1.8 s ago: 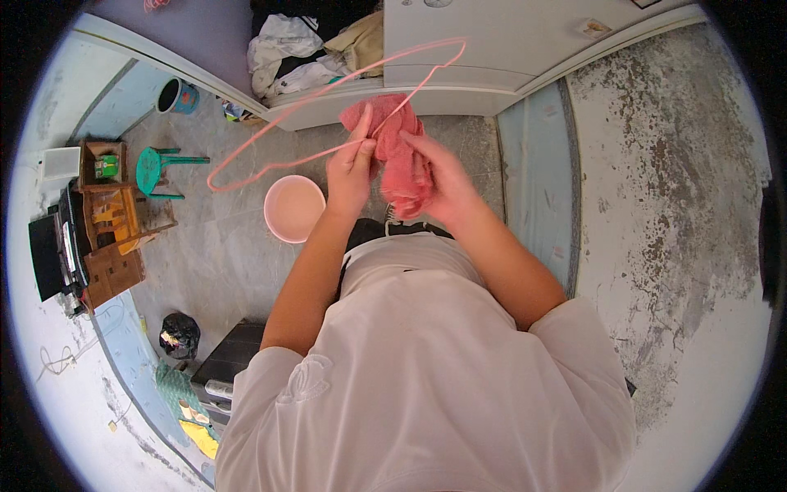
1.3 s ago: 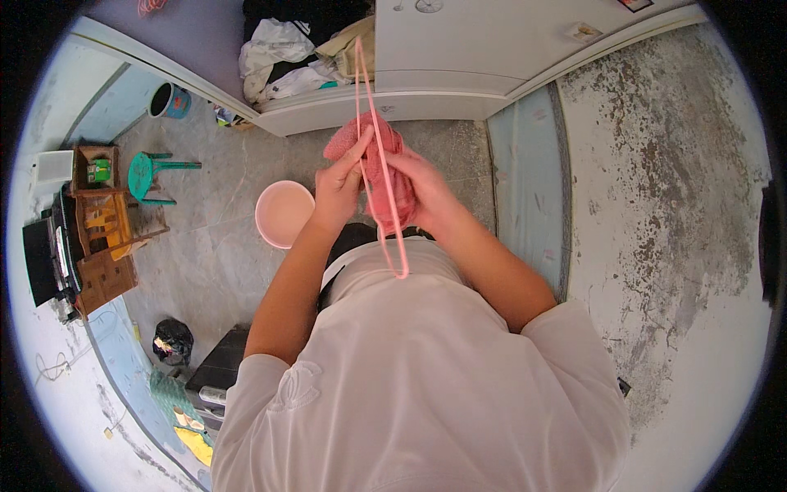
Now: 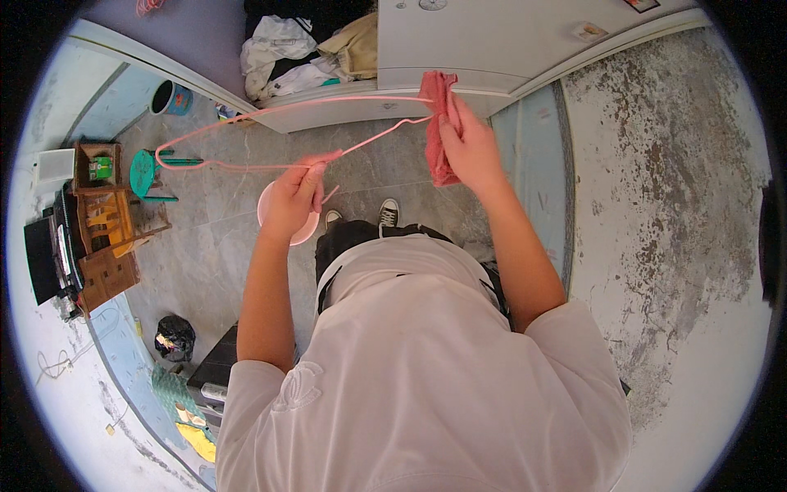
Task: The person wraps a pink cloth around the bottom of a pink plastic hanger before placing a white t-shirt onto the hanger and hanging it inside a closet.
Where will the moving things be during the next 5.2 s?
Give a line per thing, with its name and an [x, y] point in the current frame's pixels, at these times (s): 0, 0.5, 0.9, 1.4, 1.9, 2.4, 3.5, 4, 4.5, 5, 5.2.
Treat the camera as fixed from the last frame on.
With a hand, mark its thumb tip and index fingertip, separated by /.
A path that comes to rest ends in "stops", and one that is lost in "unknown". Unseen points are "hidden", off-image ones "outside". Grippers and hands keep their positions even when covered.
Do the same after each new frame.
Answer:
pink plastic hanger: [320, 138] [356, 132] [339, 134] [380, 155] [365, 144] [374, 153] [384, 170] [377, 156] [388, 181] [364, 186] [340, 180]
pink cloth: [439, 125] [390, 150] [434, 150] [411, 132] [439, 123] [461, 105] [395, 146] [402, 133] [391, 169] [386, 186] [408, 183]
left hand: [321, 165]/[338, 157] [355, 166]/[358, 162] [340, 164]/[354, 167] [363, 198]/[360, 171] [354, 200]/[365, 175] [337, 204]/[356, 186] [350, 217]/[349, 222] [339, 217]/[337, 223] [322, 229]/[318, 236] [308, 240]/[305, 243] [283, 239]/[279, 242]
right hand: [442, 121]/[450, 96] [393, 147]/[397, 120] [436, 146]/[438, 124] [422, 119]/[431, 105] [454, 103]/[446, 100] [464, 122]/[466, 84] [401, 143]/[393, 116] [421, 122]/[416, 102] [410, 175]/[402, 155] [379, 190]/[371, 161] [390, 185]/[389, 163]

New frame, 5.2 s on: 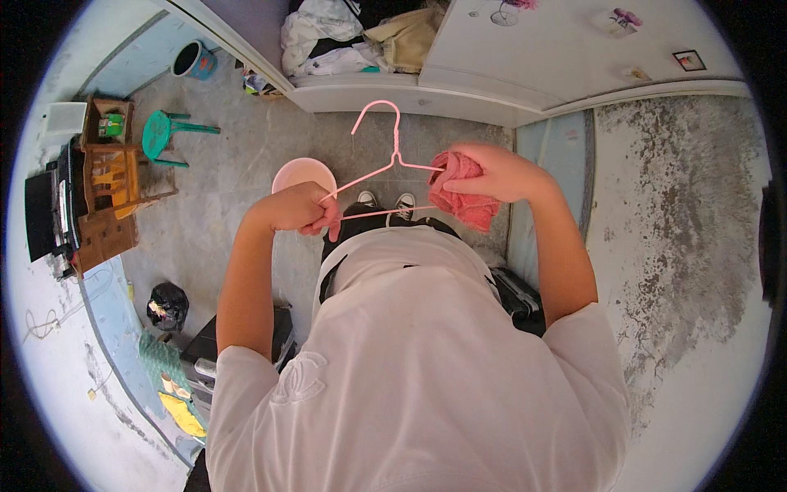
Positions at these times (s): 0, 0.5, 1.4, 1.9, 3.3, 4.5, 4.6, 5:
pink plastic hanger: [393, 176] [348, 162] [380, 143] [375, 149] [406, 130] [380, 161] [376, 164] [402, 147]
pink cloth: [461, 191] [424, 182] [415, 142] [484, 144] [422, 143] [481, 145] [486, 149] [401, 175]
left hand: [322, 227]/[319, 229] [282, 212]/[275, 212] [328, 193]/[324, 199] [322, 200]/[319, 207] [354, 180]/[356, 182] [334, 203]/[334, 207] [332, 204]/[332, 209] [354, 198]/[355, 204]
right hand: [446, 190]/[444, 167] [408, 173]/[411, 153] [433, 130]/[411, 104] [506, 127]/[495, 119] [441, 127]/[425, 115] [505, 130]/[497, 124] [508, 132]/[500, 125] [433, 152]/[422, 140]

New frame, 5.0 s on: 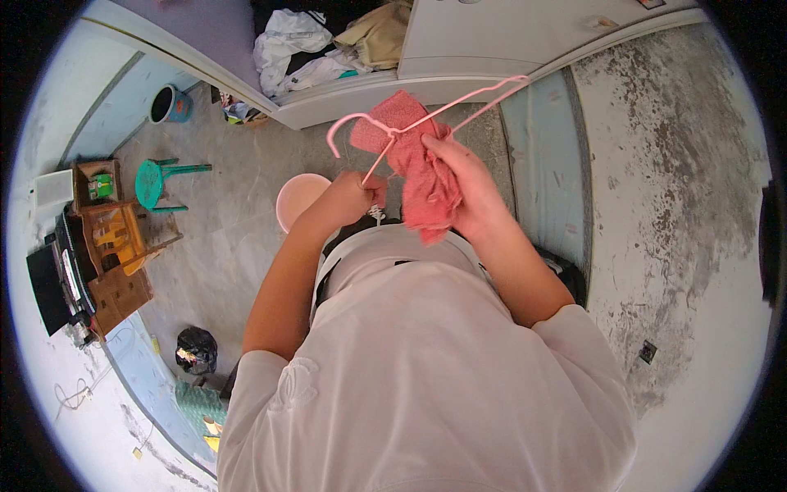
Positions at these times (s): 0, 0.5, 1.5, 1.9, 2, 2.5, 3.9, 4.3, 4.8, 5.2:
pink plastic hanger: [403, 139] [392, 149] [377, 164] [387, 146] [381, 143] [375, 165] [417, 114] [397, 99] [369, 100] [363, 106]
pink cloth: [414, 162] [458, 136] [478, 125] [404, 156] [399, 158] [487, 122] [411, 114] [390, 126] [429, 132] [437, 129]
left hand: [368, 198]/[371, 204] [359, 204]/[359, 209] [351, 217]/[351, 223] [366, 200]/[367, 204] [367, 197]/[367, 201] [353, 210]/[351, 213] [388, 174]/[390, 166] [392, 153]/[386, 153] [349, 143]/[357, 156] [355, 154]/[362, 166]
right hand: [441, 133]/[425, 126] [472, 117]/[462, 111] [491, 107]/[484, 104] [419, 134]/[407, 126] [415, 134]/[404, 127] [504, 103]/[493, 96] [410, 130]/[426, 123] [399, 148]/[406, 138] [442, 164]/[439, 134] [446, 156]/[443, 130]

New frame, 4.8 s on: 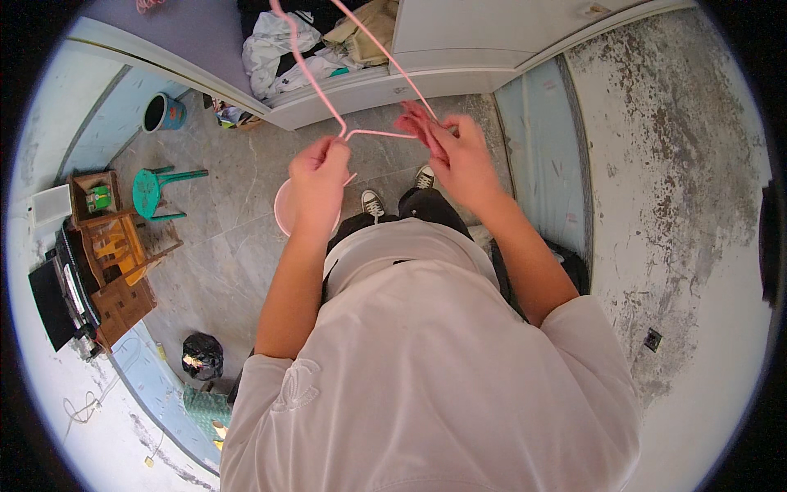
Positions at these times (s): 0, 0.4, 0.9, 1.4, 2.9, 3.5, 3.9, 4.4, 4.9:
pink plastic hanger: [359, 98] [353, 104] [344, 104] [347, 102] [361, 103] [361, 105] [388, 113] [338, 108] [346, 116]
pink cloth: [422, 128] [430, 125] [417, 114] [418, 120] [425, 138] [424, 129] [389, 151] [427, 118] [419, 119]
left hand: [340, 143]/[349, 156] [347, 154]/[355, 165] [342, 160]/[347, 177] [341, 155]/[349, 170] [340, 150]/[351, 166] [340, 159]/[346, 177] [368, 161]/[372, 168] [342, 143]/[350, 158] [358, 146]/[359, 174]
right hand: [437, 160]/[432, 129] [440, 151]/[436, 125] [435, 142]/[429, 113] [429, 149]/[428, 117] [434, 155]/[440, 139] [435, 151]/[440, 132] [403, 167]/[402, 144] [440, 138]/[447, 116] [431, 131]/[436, 114]

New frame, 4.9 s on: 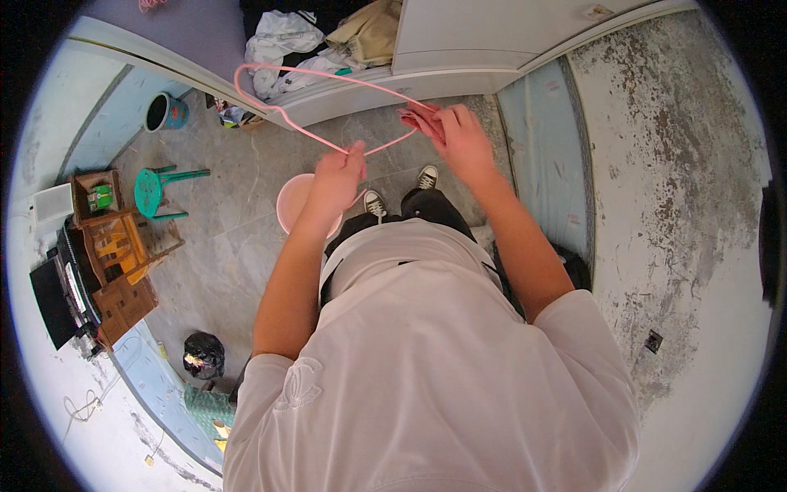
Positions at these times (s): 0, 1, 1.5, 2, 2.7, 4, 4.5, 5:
pink plastic hanger: [350, 117] [363, 132] [378, 136] [340, 119] [356, 124] [358, 112] [387, 136] [365, 132]
pink cloth: [423, 121] [397, 126] [385, 113] [414, 112] [425, 114] [433, 117] [404, 97] [405, 123]
left hand: [362, 146]/[363, 175] [369, 163]/[361, 178] [378, 168]/[366, 176] [348, 145]/[347, 158] [367, 156]/[362, 169] [370, 148]/[363, 161] [382, 170]/[370, 180] [375, 163]/[366, 176]
right hand: [435, 133]/[440, 115] [414, 135]/[426, 122] [399, 121]/[415, 106] [423, 121]/[437, 112] [430, 123]/[445, 113] [433, 120]/[448, 112] [416, 107]/[435, 95] [418, 126]/[431, 115]

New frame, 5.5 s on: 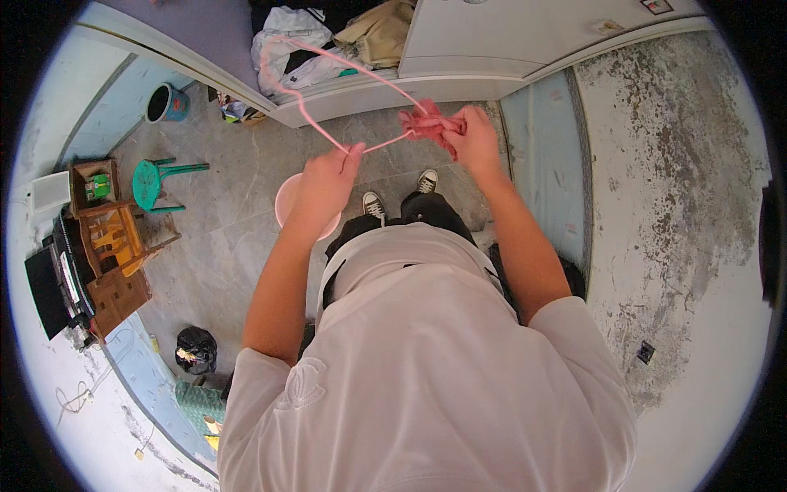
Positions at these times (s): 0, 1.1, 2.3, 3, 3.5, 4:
pink plastic hanger: [354, 117] [394, 134] [391, 148] [383, 149] [363, 161] [364, 162]
pink cloth: [432, 127] [394, 152] [406, 156] [406, 149] [433, 131] [441, 121]
left hand: [363, 153]/[355, 162] [368, 168]/[368, 166] [373, 177]/[375, 163] [361, 183]/[364, 172] [341, 186]/[346, 175] [345, 184]/[349, 172]
right hand: [443, 131]/[454, 123] [402, 160]/[393, 145] [411, 147]/[406, 140] [415, 135]/[406, 124] [443, 114]/[436, 103] [446, 105]/[440, 94]

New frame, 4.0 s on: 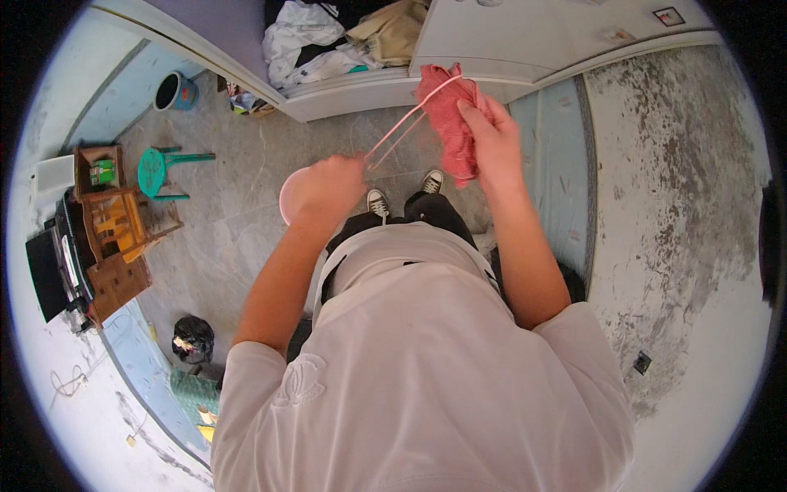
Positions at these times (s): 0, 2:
pink plastic hanger: [373, 157] [362, 101]
pink cloth: [451, 121] [425, 129]
left hand: [352, 179]/[357, 167] [342, 151]/[350, 155]
right hand: [458, 105]/[452, 94] [439, 145]/[439, 125]

